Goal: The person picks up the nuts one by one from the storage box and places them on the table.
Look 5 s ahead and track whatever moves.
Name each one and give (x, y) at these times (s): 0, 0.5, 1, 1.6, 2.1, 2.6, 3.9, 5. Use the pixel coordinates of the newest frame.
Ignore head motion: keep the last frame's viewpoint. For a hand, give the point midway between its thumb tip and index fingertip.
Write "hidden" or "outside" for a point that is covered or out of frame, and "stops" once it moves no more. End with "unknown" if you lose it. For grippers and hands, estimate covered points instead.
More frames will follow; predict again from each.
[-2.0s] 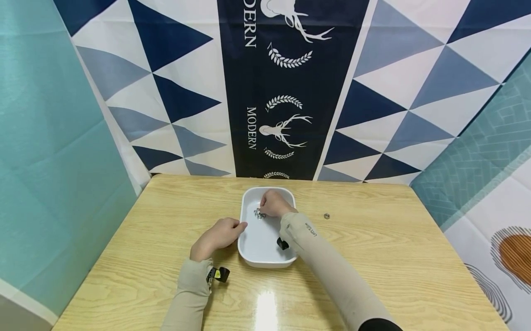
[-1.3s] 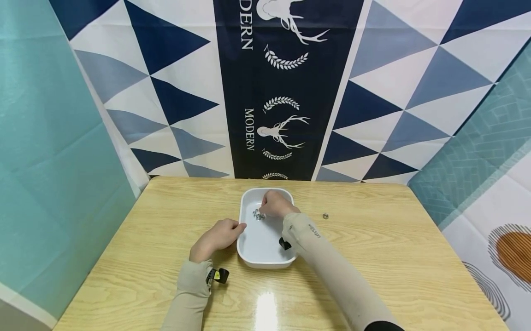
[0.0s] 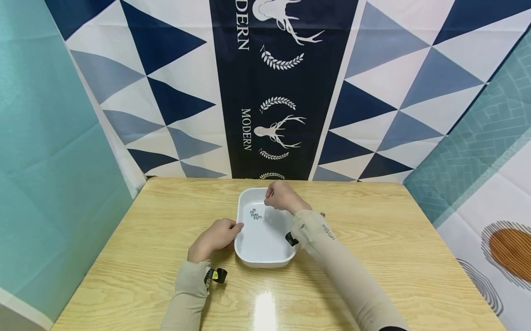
small metal nut: (265, 204) (275, 200) (287, 196) (297, 202) (312, 207) hidden hidden hidden
right hand: (276, 202) (285, 197) (297, 193) (307, 200) (321, 205) (332, 210) (336, 218) (335, 217)

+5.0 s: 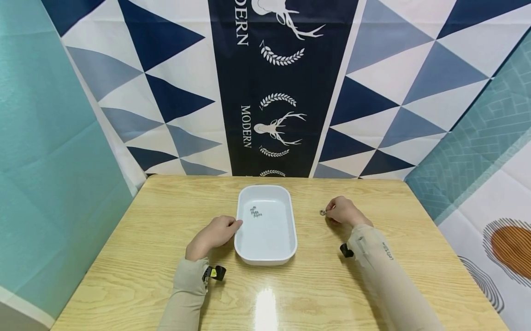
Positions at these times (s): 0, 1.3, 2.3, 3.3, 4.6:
right hand: (335, 215) (328, 201) (324, 194) (317, 191) (295, 194)

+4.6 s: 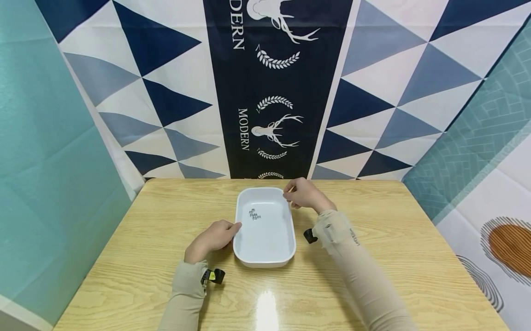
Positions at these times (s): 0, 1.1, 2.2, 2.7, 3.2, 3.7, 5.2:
right hand: (293, 195) (275, 202) (264, 212) (263, 217) (264, 220) stops

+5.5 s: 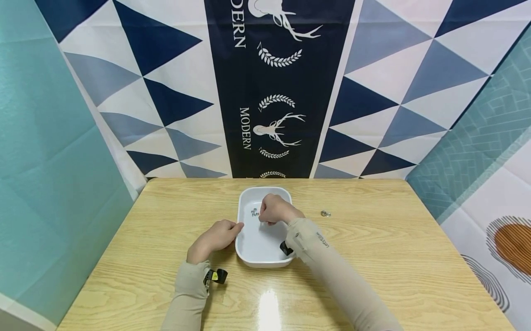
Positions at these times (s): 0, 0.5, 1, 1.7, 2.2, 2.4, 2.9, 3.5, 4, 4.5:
small metal nut: (261, 221) (270, 215) (272, 213) (279, 212) (278, 212) (278, 213) (283, 209) (290, 207) (299, 205) (308, 206)
right hand: (271, 219) (279, 212) (283, 212) (289, 211) (288, 211) (288, 210) (293, 207) (300, 205) (308, 203) (317, 204)

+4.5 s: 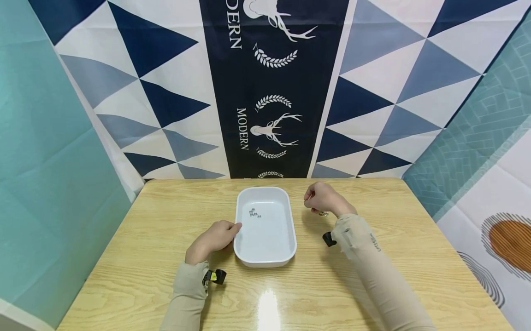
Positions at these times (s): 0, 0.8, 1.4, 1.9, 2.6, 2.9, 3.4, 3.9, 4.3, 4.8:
small metal nut: (305, 205) (315, 209) (325, 212) (328, 214) stops
right hand: (315, 204) (325, 207) (333, 212) (337, 214) (338, 215) (339, 215) (338, 215) (339, 216) (341, 215) (338, 207)

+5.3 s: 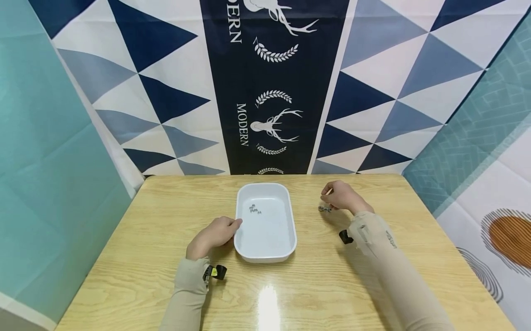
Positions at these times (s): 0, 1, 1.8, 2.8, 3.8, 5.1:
right hand: (331, 198) (334, 205) (309, 193) (285, 192) (272, 196) (269, 212)

